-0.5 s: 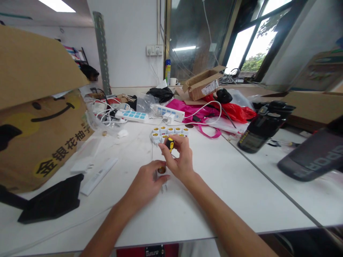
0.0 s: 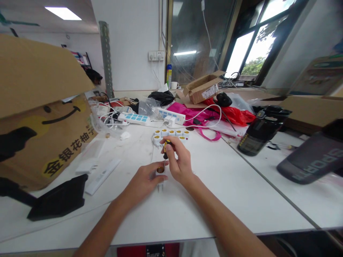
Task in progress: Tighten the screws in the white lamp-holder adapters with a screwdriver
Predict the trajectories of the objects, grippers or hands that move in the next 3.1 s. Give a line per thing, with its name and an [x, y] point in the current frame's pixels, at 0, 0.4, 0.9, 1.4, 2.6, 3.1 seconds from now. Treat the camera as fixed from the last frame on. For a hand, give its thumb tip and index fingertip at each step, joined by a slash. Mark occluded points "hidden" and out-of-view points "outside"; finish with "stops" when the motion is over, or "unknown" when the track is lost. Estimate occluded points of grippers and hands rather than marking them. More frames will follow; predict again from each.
left hand: [166, 177]/[168, 170] [166, 176]/[169, 170] [166, 176]/[169, 167] [165, 176]/[168, 167] [165, 176]/[168, 165] [161, 178]/[164, 163]
right hand: [169, 147]/[162, 140] [160, 151]/[161, 148] [169, 146]/[163, 138] [162, 146]/[161, 136] stops

